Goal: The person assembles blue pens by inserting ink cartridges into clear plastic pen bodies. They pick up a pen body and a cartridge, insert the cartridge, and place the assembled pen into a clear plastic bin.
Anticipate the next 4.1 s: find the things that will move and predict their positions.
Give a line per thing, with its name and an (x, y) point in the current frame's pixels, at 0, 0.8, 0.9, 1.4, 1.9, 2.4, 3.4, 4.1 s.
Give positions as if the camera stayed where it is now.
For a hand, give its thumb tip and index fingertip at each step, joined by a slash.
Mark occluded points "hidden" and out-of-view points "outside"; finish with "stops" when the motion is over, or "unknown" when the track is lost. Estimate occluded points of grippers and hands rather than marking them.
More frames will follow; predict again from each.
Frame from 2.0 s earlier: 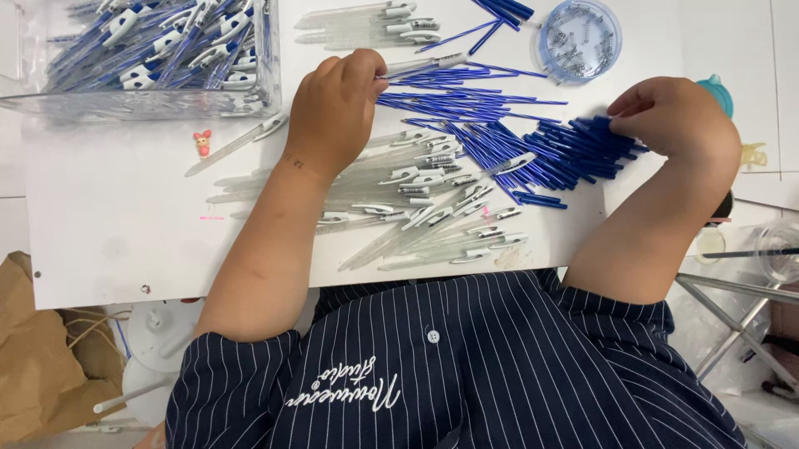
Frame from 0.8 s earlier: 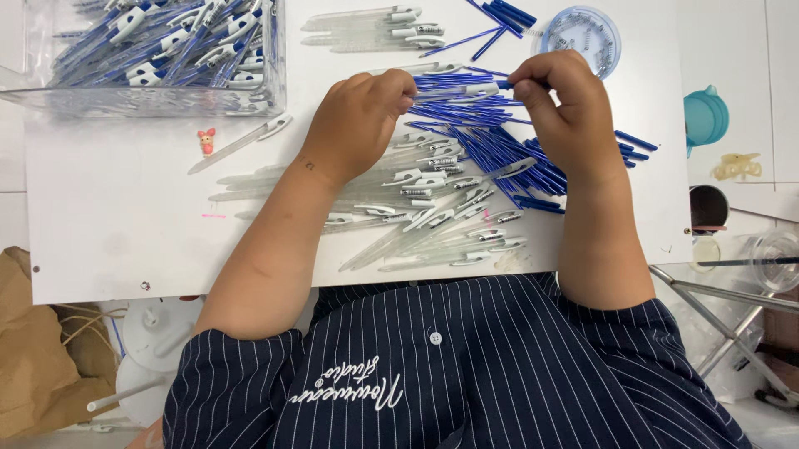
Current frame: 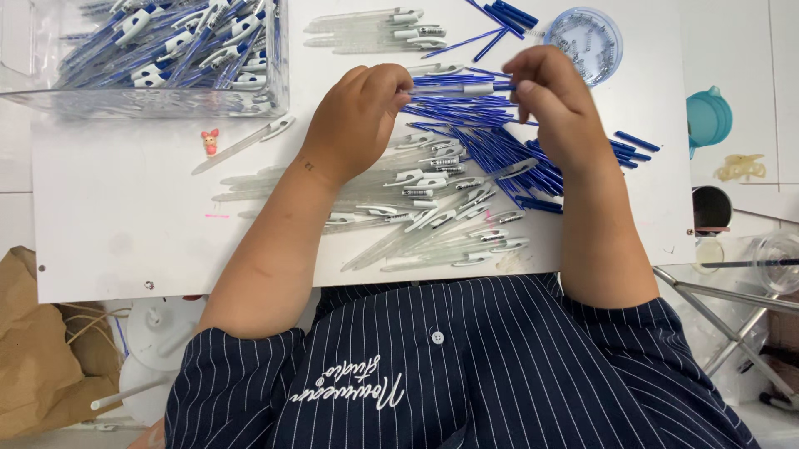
clear pen body with white clip: (447, 91) (451, 92) (451, 92) (454, 94) (463, 105) (465, 106) (461, 103) (460, 97)
left hand: (398, 97)/(402, 96) (392, 100)/(402, 102) (397, 98)/(400, 103) (401, 102)/(403, 106) (403, 114)/(413, 114) (418, 114)/(415, 119) (414, 109)/(407, 116) (413, 105)/(408, 113)
right hand: (525, 90)/(507, 72) (529, 78)/(517, 81) (522, 83)/(510, 85) (520, 85)/(514, 92) (523, 84)/(522, 129) (513, 78)/(513, 126) (514, 75)/(508, 104) (509, 78)/(509, 85)

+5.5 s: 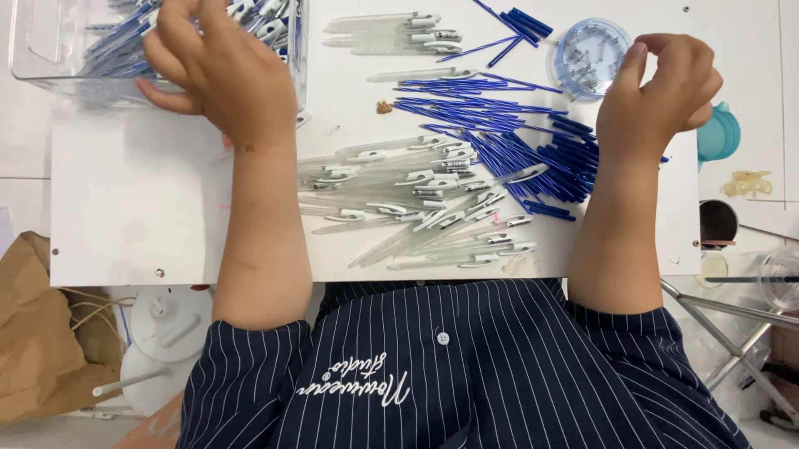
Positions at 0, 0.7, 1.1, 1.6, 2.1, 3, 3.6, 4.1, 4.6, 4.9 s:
clear pen body with white clip: hidden hidden (419, 133) (434, 113) (440, 119) (428, 86) (432, 99) (430, 84) (418, 86) (424, 95)
thin blue ink cartridge: hidden hidden hidden hidden hidden (494, 88) (523, 81) (458, 76) (458, 84) hidden
dark blue pen plunger: hidden hidden hidden hidden hidden hidden hidden hidden (635, 141) (629, 110)
left hand: (230, 58)/(230, 13) (414, 145)/(395, 148) (416, 135)/(402, 138) (429, 122)/(435, 106) (441, 131)/(443, 115) (423, 98)/(416, 90) (429, 108)/(428, 99) (424, 100)/(428, 84) (411, 97)/(412, 83) (420, 106)/(423, 91)
right hand: (643, 54)/(634, 50) (584, 75)/(584, 69) (590, 72)/(586, 71) (577, 63)/(570, 56) (486, 116)/(479, 113) (523, 93)/(517, 98) (571, 69)/(560, 75) (580, 74)/(579, 57) (646, 155)/(642, 147) (644, 119)/(635, 117)

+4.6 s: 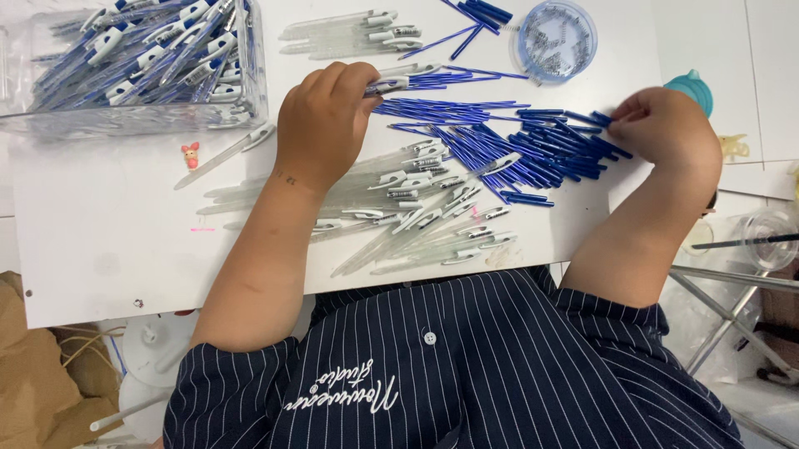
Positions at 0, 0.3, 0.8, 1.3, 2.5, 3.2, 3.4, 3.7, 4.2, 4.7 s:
clear pen body with white clip: (377, 87) (384, 95) (392, 101) (404, 114) hidden hidden hidden hidden hidden hidden
dark blue pen plunger: (604, 120) (593, 89) (442, 97) (438, 113) hidden hidden hidden hidden hidden hidden
clear pen body with white clip: (382, 76) (382, 76) (382, 76) (382, 76) (382, 76) (380, 83) (392, 64) (404, 67) (429, 76) (435, 78)
small metal spring: hidden hidden hidden hidden hidden hidden hidden (581, 23) (511, 45) (497, 59)
left hand: (372, 99)/(370, 85) (382, 108)/(381, 92) (394, 113)/(392, 95) (405, 122)/(405, 107) (239, 35)/outside (325, 88)/(339, 87) (328, 79)/(342, 72) (337, 86)/(354, 78) (362, 90)/(377, 89) (366, 96)/(384, 93)
right hand: (616, 132)/(612, 124) (608, 98)/(600, 96) (461, 95)/(454, 92) (440, 113)/(444, 83) (527, 49)/(537, 21) (561, 52)/(561, 53) (567, 42)/(563, 45) (583, 29)/(576, 37) (522, 43)/(517, 46) (519, 45)/(513, 47)

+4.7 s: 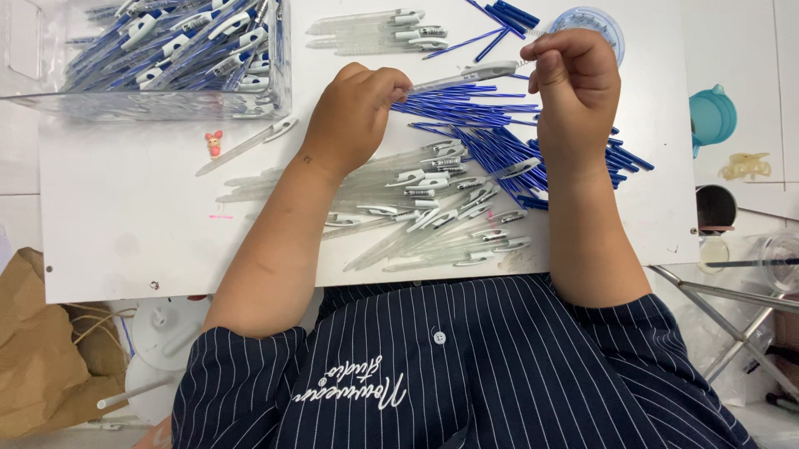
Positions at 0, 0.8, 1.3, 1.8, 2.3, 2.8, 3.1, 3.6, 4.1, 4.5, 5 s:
clear pen body with white clip: (459, 77) (472, 89) (478, 92) (446, 44) (438, 36) (448, 50) (452, 63) (446, 54) (449, 61) (453, 60) (460, 72)
thin blue ink cartridge: hidden hidden hidden (437, 87) (499, 63) (568, 27) (562, 37) (443, 57) (446, 64) (450, 62) (454, 74)
dark blue pen plunger: hidden hidden hidden hidden hidden hidden hidden hidden (547, 120) (535, 78) (543, 63)
left hand: (389, 93)/(407, 91) (404, 105)/(422, 110) (420, 121)/(437, 106) (366, 99)/(403, 78) (368, 82)/(393, 71) (371, 84)/(396, 79) (366, 96)/(397, 82) (362, 96)/(391, 85) (360, 99)/(391, 85) (371, 92)/(397, 84) (368, 100)/(406, 86)
right hand: (547, 48)/(541, 50) (575, 51)/(565, 52) (547, 57)/(541, 59) (467, 108)/(463, 93) (557, 43)/(541, 56) (651, 13)/(624, 30) (637, 17)/(614, 32) (569, 91)/(559, 95) (567, 116)/(553, 117) (559, 80)/(547, 82) (554, 65)/(549, 60)

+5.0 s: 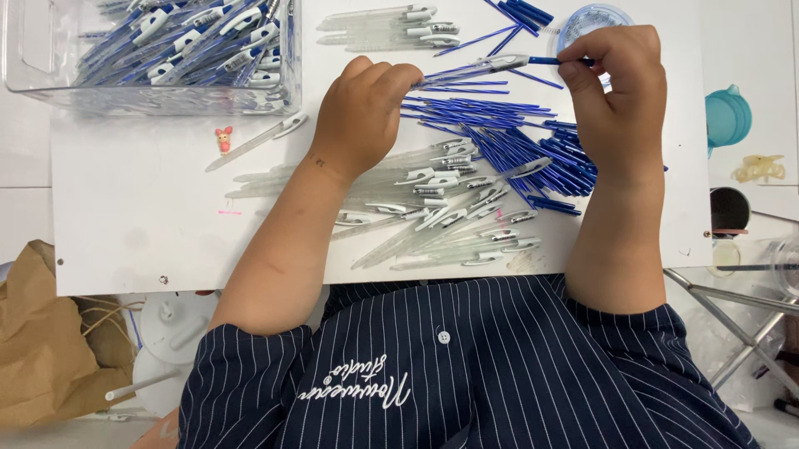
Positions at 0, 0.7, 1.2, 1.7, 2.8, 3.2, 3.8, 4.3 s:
dark blue pen plunger: (557, 61) (542, 62) (526, 78) hidden hidden hidden hidden hidden
clear pen body with white clip: hidden hidden (404, 44) (404, 44) (403, 47) (390, 76) (403, 72) (413, 72)
left hand: (378, 97)/(417, 83) (385, 93)/(418, 83) (383, 92)/(417, 84) (383, 96)/(422, 85) (377, 89)/(386, 57) (354, 84)/(366, 85) (368, 78)/(381, 77) (372, 82)/(390, 81)
right hand: (568, 64)/(564, 58) (551, 62)/(554, 62) (539, 73)/(528, 93) (548, 53)/(526, 98) (578, 61)/(582, 46) (584, 55)/(577, 46) (588, 62)/(595, 50) (611, 47)/(604, 49)

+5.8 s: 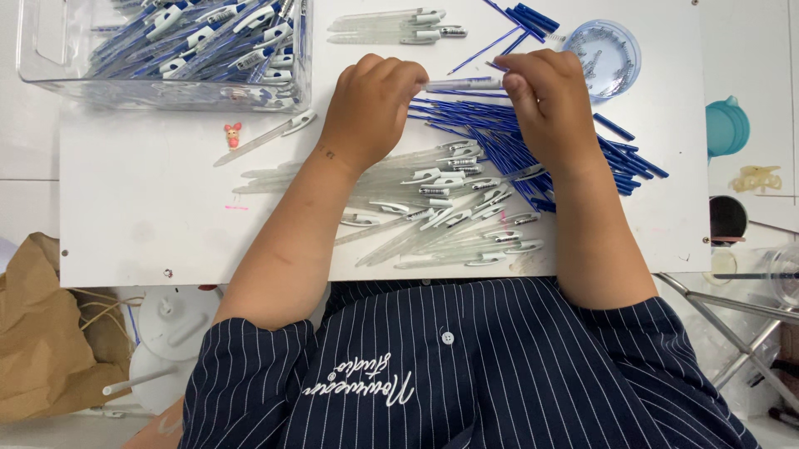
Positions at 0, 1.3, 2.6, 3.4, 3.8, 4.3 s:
clear pen body with white clip: (454, 85) (434, 72) (441, 72) (447, 71) (448, 72) (448, 78)
thin blue ink cartridge: hidden (527, 66) (443, 72) (450, 70) (451, 72) (448, 78)
left hand: (406, 88)/(422, 87) (397, 80)/(404, 75) (401, 82)/(405, 82) (409, 87)/(411, 81) stops
right hand: (508, 72)/(494, 64) (575, 63)/(558, 63) (525, 72)/(501, 67) (568, 50)/(572, 43) (568, 50)/(575, 41) (533, 60)/(536, 55)

